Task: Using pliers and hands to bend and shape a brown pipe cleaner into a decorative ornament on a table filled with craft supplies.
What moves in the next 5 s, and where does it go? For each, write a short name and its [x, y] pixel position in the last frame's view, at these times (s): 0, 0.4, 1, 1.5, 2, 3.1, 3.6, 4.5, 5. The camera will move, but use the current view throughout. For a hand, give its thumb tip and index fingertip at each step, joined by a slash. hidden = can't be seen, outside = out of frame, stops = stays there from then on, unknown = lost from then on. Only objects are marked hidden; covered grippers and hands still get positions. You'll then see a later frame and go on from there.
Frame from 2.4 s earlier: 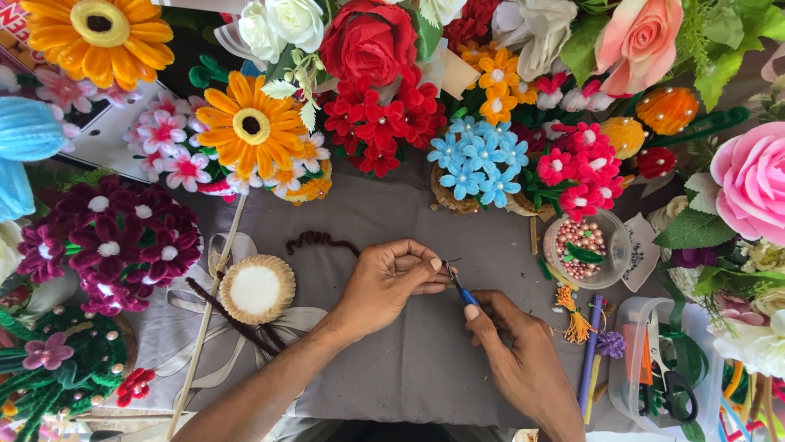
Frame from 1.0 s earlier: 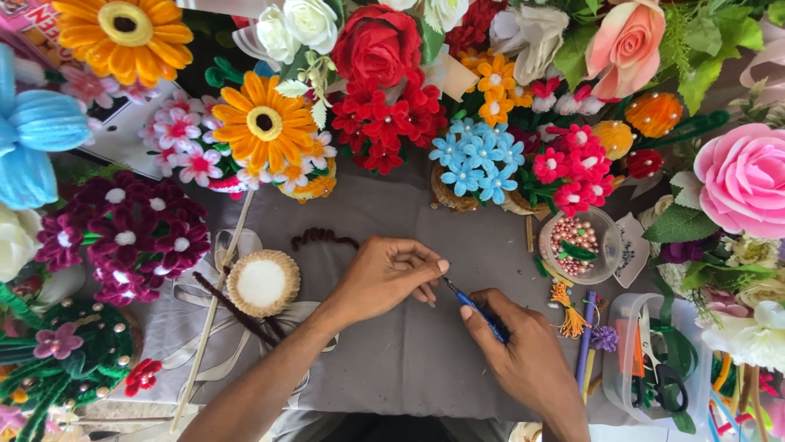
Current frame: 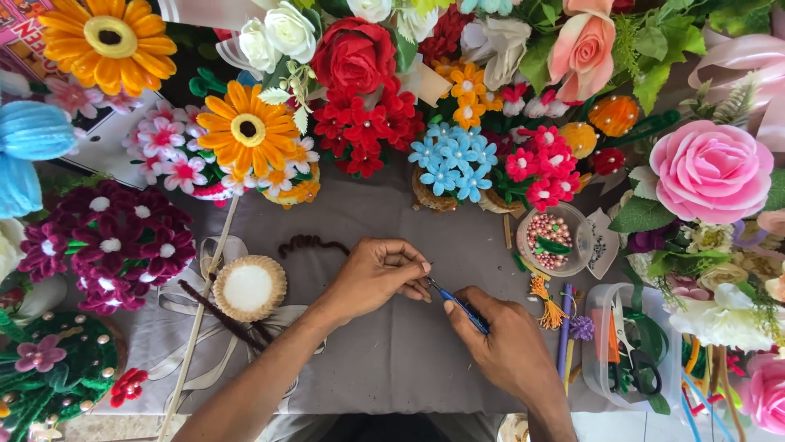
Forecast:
blue-handled pliers: [457, 304] [454, 305] [455, 281] [473, 299] stops
curly brown pipe cleaner: [313, 242] [313, 242] [313, 242] [313, 242] [313, 242] [313, 242] [355, 246] [417, 268] [397, 295]
short thin wire: [428, 277] [428, 279] hidden hidden hidden hidden [474, 252] stops
left hand: [432, 267]/[430, 274] [432, 267]/[431, 275] [398, 230]/[407, 234] [440, 258]/[447, 265] [611, 306]/[609, 300] [452, 283]/[451, 290] [362, 262]/[369, 245] [406, 286]/[412, 261] [417, 274]/[421, 287]
right hand: [448, 306]/[456, 318] [448, 309]/[459, 319] [460, 296]/[493, 266] [445, 307]/[484, 268] [470, 357]/[488, 336] [463, 294]/[461, 285] [479, 259]/[479, 252] [451, 289]/[446, 270] [454, 293]/[460, 255]

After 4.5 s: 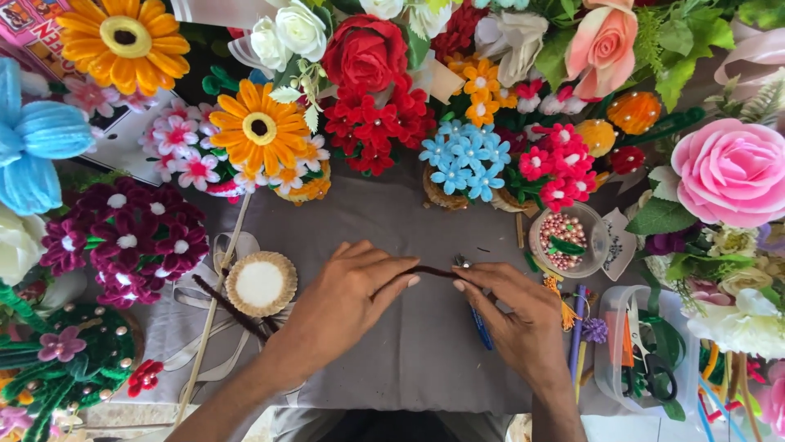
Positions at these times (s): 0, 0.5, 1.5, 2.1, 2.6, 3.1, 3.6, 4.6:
curly brown pipe cleaner: [423, 270] [403, 297] [405, 317] [382, 333] [411, 259] [424, 233] [423, 230] [394, 271]
left hand: [414, 285]/[421, 261] [424, 274]/[428, 287] [443, 291]/[449, 289] [426, 297]/[447, 316] [428, 258]/[432, 261] [416, 244]/[428, 246] [419, 239]/[427, 245] [420, 242]/[424, 240]
right hand: [459, 290]/[455, 271] [462, 294]/[468, 256] [465, 266]/[455, 261] [453, 278]/[443, 281] [454, 258]/[447, 246] [446, 245]/[446, 228] [443, 241]/[441, 233] [450, 246]/[447, 245]

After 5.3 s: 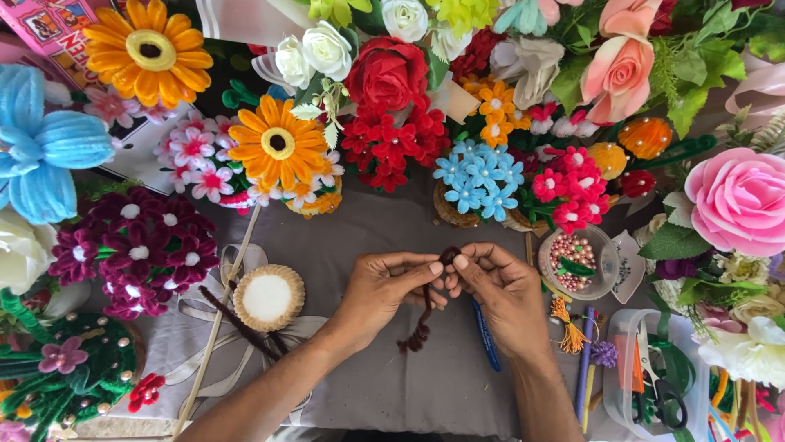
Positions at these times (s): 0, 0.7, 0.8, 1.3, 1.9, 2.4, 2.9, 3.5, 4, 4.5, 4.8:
left hand: [443, 268]/[445, 259] [440, 272]/[447, 270] [440, 273]/[446, 272] [440, 272]/[448, 270] [440, 274]/[447, 265] [436, 270]/[439, 272] [433, 267]/[435, 274] [436, 270]/[440, 273] [436, 270]/[442, 264] stops
right hand: [459, 259]/[456, 257] [453, 271]/[450, 271] [453, 272]/[451, 272] [458, 263]/[449, 266] [456, 260]/[448, 263] [450, 268]/[441, 268] [445, 277]/[443, 253] [451, 270]/[451, 256] [452, 265]/[458, 254] [453, 264]/[462, 246] [451, 264]/[462, 246]

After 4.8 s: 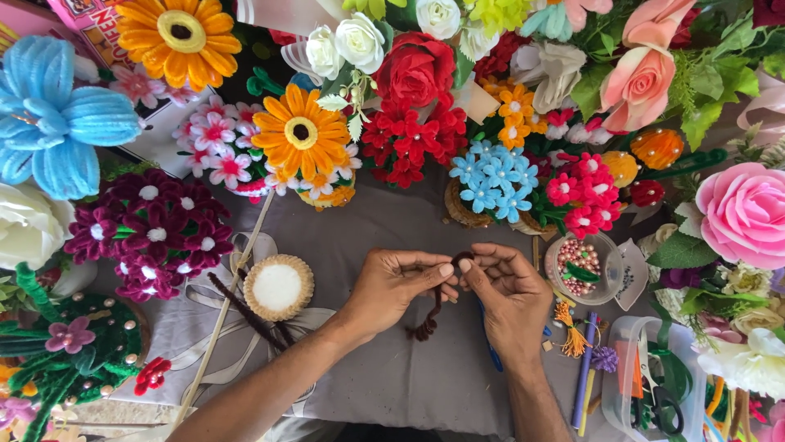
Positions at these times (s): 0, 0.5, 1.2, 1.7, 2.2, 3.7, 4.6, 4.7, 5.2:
curly brown pipe cleaner: [438, 297] [436, 298] [422, 297] [432, 296] [430, 294] [419, 300] [411, 309] [404, 309] [442, 277]
left hand: [453, 270]/[455, 259] [449, 267]/[452, 259] [445, 269]/[451, 265] [447, 269]/[449, 264] [449, 268]/[450, 265] [439, 271]/[443, 274] [442, 276]/[443, 281] [437, 274]/[443, 278] [442, 277]/[449, 268]
right hand: [463, 262]/[474, 246] [461, 264]/[472, 245] [456, 272]/[458, 253] [464, 265]/[468, 248] [460, 266]/[465, 248] [455, 274]/[453, 257] [452, 289]/[444, 279] [460, 289]/[447, 278] [462, 281]/[451, 273]

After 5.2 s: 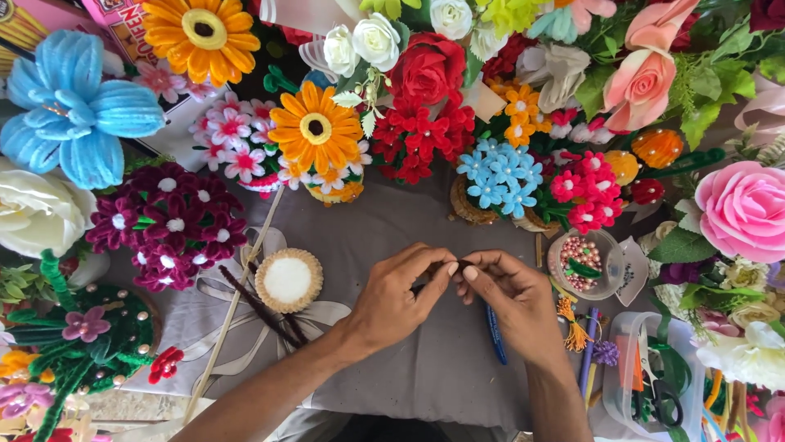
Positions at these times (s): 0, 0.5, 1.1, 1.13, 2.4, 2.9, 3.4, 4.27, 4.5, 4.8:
curly brown pipe cleaner: [449, 269] [458, 267] [454, 255] [455, 253] [459, 268] [440, 306] [466, 312] [469, 277] [463, 276] [451, 274]
left hand: [450, 269]/[456, 261] [454, 269]/[457, 274] [445, 258]/[447, 265] [445, 259]/[448, 262] [445, 275]/[450, 282] [455, 274]/[463, 282] [458, 279]/[467, 276] [449, 260]/[453, 268] stops
right hand: [469, 273]/[458, 266] [463, 276]/[459, 271] [460, 273]/[467, 247] [463, 271]/[465, 251] [464, 272]/[459, 271] [469, 269]/[459, 264] [474, 266]/[459, 253] [462, 286]/[451, 269] [467, 287]/[457, 273] [470, 291]/[459, 281]

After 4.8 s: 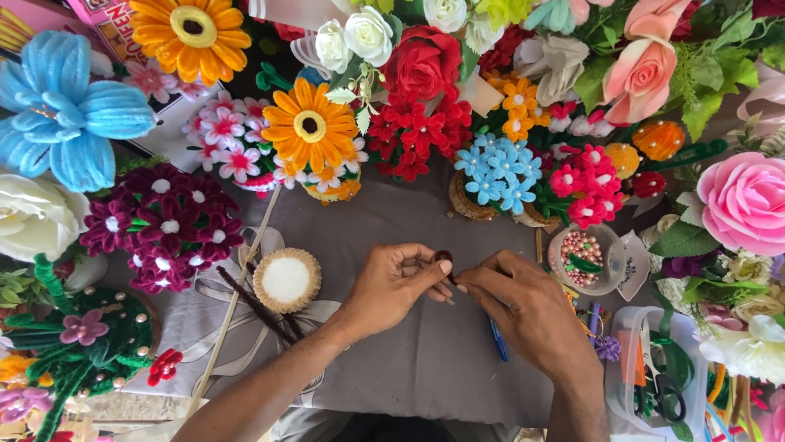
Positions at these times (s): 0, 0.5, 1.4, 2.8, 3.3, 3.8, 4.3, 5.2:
curly brown pipe cleaner: [450, 273] [477, 273] [453, 247] [431, 277] [428, 284] [432, 288] [445, 247] [454, 256]
left hand: [449, 265]/[452, 273] [450, 268]/[458, 267] [450, 264]/[456, 269] [441, 269]/[452, 279] [444, 271]/[447, 284] [450, 276]/[455, 272] [440, 252]/[445, 237] [440, 245]/[441, 241]
right hand: [469, 289]/[458, 279] [482, 297]/[486, 292] [466, 278]/[465, 260] [471, 285]/[457, 273] [467, 275]/[449, 272] [463, 268]/[459, 251] [438, 263]/[451, 250] [452, 254]/[447, 255]

